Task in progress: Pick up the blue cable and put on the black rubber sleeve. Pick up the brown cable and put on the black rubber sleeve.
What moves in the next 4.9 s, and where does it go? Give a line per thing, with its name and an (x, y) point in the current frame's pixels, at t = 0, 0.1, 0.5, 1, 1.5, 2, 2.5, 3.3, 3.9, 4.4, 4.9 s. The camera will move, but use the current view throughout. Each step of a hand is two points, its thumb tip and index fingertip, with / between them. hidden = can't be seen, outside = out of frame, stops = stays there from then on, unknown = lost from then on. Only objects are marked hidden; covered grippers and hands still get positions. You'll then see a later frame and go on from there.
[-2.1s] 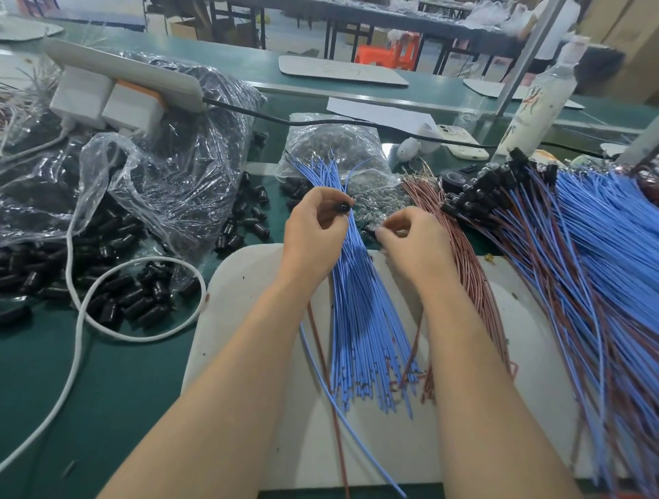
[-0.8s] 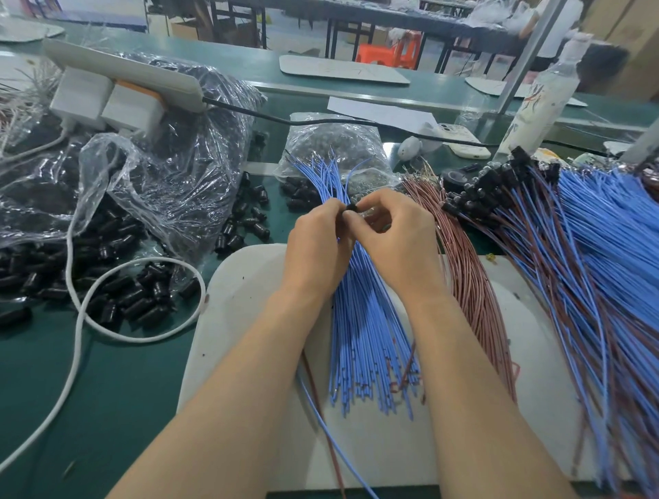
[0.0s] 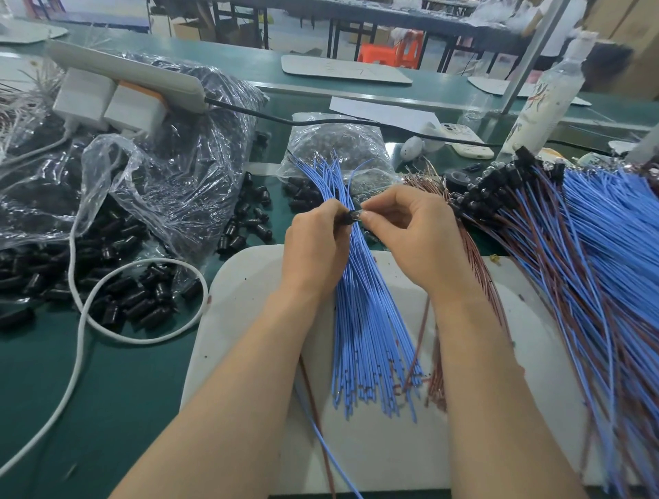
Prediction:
black sleeve with blue and brown cables: (346, 218) (346, 218) (354, 219) (359, 226) (355, 224) (357, 224) (359, 92) (572, 255) hidden hidden hidden
small clear bulb: (358, 215) (358, 215) (368, 214) (369, 221) (364, 219) (367, 221) (360, 77) hidden hidden hidden hidden
left hand: (343, 218)/(347, 218) (344, 218)/(348, 218) (346, 221)/(350, 222) (361, 230)/(363, 223) (357, 229)/(361, 225) (359, 229)/(362, 225) (369, 96)/(367, 101) (586, 235)/(593, 239) (301, 156)/(312, 143) (212, 136)/(212, 119) (266, 148)/(269, 144)
right hand: (364, 216)/(361, 209) (364, 213)/(361, 207) (372, 210)/(367, 203) (373, 220)/(367, 211) (367, 224)/(362, 213) (370, 216)/(367, 218) (366, 188)/(333, 215) (601, 271)/(601, 264) (350, 211)/(343, 205) (285, 203)/(264, 177) (314, 163)/(308, 159)

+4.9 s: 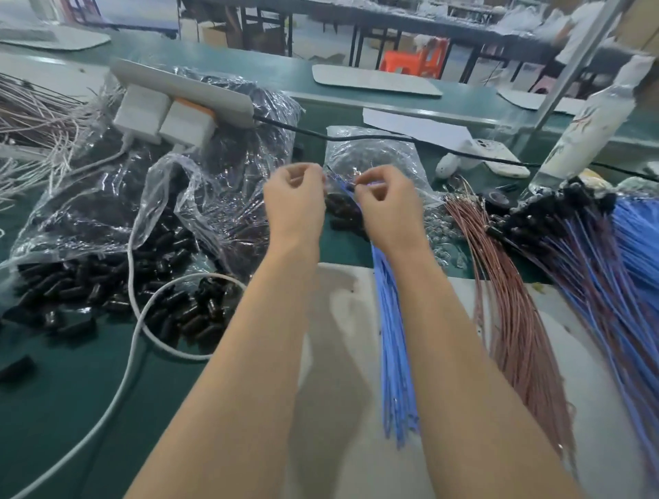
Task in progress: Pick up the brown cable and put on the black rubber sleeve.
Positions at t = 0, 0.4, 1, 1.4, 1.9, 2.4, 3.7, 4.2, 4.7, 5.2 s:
black rubber sleeve: hidden hidden hidden (372, 213) (435, 254) (383, 222) (412, 225) (396, 220) (381, 215) (393, 210)
blue cable: hidden hidden hidden (404, 294) (523, 216) (524, 207) (520, 215) (371, 235) (378, 359) (394, 368)
left hand: (314, 170)/(318, 167) (388, 225)/(388, 229) (363, 216)/(359, 216) (372, 215)/(373, 213) (436, 255)/(445, 253) (388, 230)/(393, 218) (422, 231)/(422, 225) unknown
right hand: (359, 185)/(353, 181) (394, 245)/(395, 234) (400, 242)/(395, 257) (397, 254)/(400, 265) (530, 213)/(529, 213) (492, 205)/(478, 208) (426, 213)/(417, 213) (350, 256)/(345, 241) (394, 220)/(386, 235) (385, 238)/(376, 251)

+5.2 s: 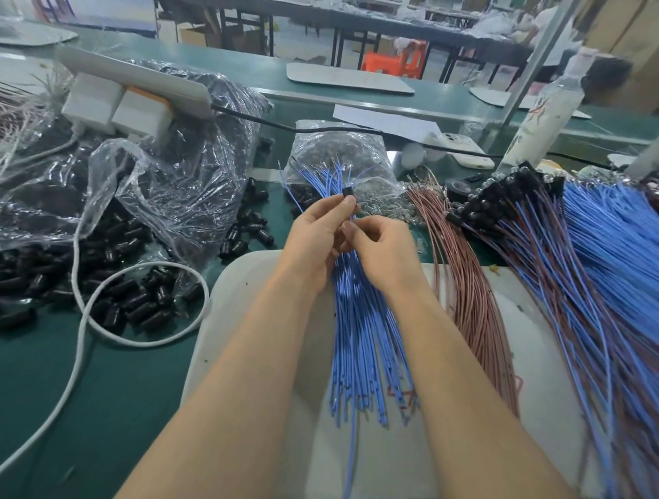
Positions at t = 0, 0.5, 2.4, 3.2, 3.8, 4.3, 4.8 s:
black rubber sleeve: (348, 193) (344, 192) (331, 197) (367, 205) (373, 209) (371, 220) (376, 228)
blue cable: (353, 350) (354, 349) (350, 351) (345, 352) (352, 353) (332, 358) (332, 365)
brown cable: hidden hidden hidden (430, 224) (469, 196) (490, 173) (494, 172)
left hand: (347, 200)/(351, 203) (344, 195)/(348, 199) (329, 194)/(336, 202) (364, 207)/(376, 208) (373, 215)/(383, 215) (369, 226)/(373, 220) (374, 232)/(379, 227)
right hand: (344, 223)/(336, 236) (341, 229)/(335, 240) (349, 214)/(347, 241) (431, 207)/(426, 196) (385, 203)/(375, 210) (467, 176)/(451, 176) (464, 178)/(448, 178)

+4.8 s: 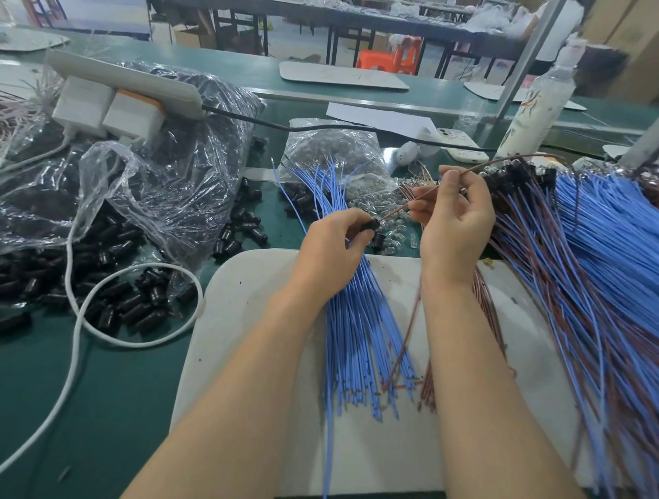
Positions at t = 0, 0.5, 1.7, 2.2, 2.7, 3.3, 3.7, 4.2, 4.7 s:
black rubber sleeve: (370, 224) (371, 227) (376, 216) (368, 212) (367, 206) (368, 202) (372, 206) (370, 216) (374, 221)
blue cable: (328, 360) (327, 361) (333, 353) (336, 349) (338, 344) (336, 344) (337, 346) (329, 352) (321, 353)
brown cable: (484, 165) (487, 161) (477, 175) (476, 175) (470, 172) (469, 157) (470, 158) (483, 157) (484, 158)
left hand: (368, 228)/(373, 223) (369, 230)/(375, 226) (375, 225)/(377, 220) (368, 216)/(372, 215) (368, 210)/(373, 209) (367, 205)/(387, 209) (370, 209)/(389, 212) (370, 220)/(376, 221) (378, 224)/(383, 220)
right hand: (455, 172)/(439, 172) (451, 171)/(435, 171) (426, 186)/(420, 188) (410, 195)/(403, 190) (406, 196)/(394, 186) (405, 183)/(399, 166) (402, 184)/(392, 170) (414, 189)/(404, 189) (409, 186)/(399, 185)

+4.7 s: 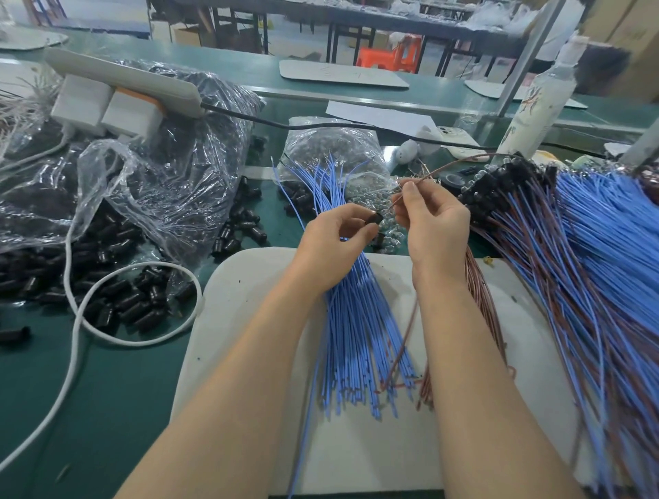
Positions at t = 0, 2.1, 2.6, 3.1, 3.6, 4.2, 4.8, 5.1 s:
black rubber sleeve: (374, 219) hidden (332, 188) (345, 192) (341, 189) (300, 178) (327, 188) (343, 202)
blue cable: (320, 352) hidden (326, 346) (331, 349) (329, 347) (306, 338) (313, 340) (315, 345)
brown cable: (484, 155) hidden (320, 331) (324, 334) (319, 334) (309, 333) (330, 346) (327, 350)

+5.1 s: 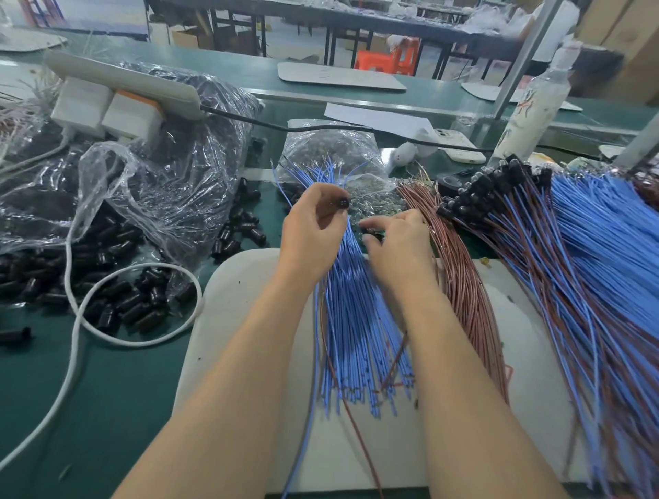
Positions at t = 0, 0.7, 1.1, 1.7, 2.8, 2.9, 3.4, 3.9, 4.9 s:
black rubber sleeve: (342, 203) (347, 205) (353, 204) (347, 210) (342, 215) (342, 216) (361, 220) (357, 223) outside
blue cable: (315, 345) (312, 350) (305, 351) (290, 421) (300, 361) (300, 361) (299, 348) (299, 345) (557, 168)
brown cable: (326, 350) (317, 350) (310, 354) (295, 399) (291, 432) (291, 432) (283, 435) (282, 428) (554, 168)
small clear bulb: hidden (367, 208) (365, 206) (361, 213) (354, 212) (356, 212) (369, 216) (364, 221) outside
left hand: (341, 211)/(347, 198) (345, 212)/(355, 198) (347, 213)/(357, 198) (335, 226)/(340, 229) (334, 219)/(335, 222) (334, 217)/(337, 220) (359, 224)/(365, 219) (354, 226)/(360, 222) outside
right hand: (364, 232)/(360, 221) (374, 201)/(369, 186) (357, 204)/(357, 205) (341, 207)/(351, 215) (361, 205)/(356, 201) (362, 206)/(357, 202) (376, 213)/(369, 206) (367, 215)/(359, 211) (560, 186)/(554, 194)

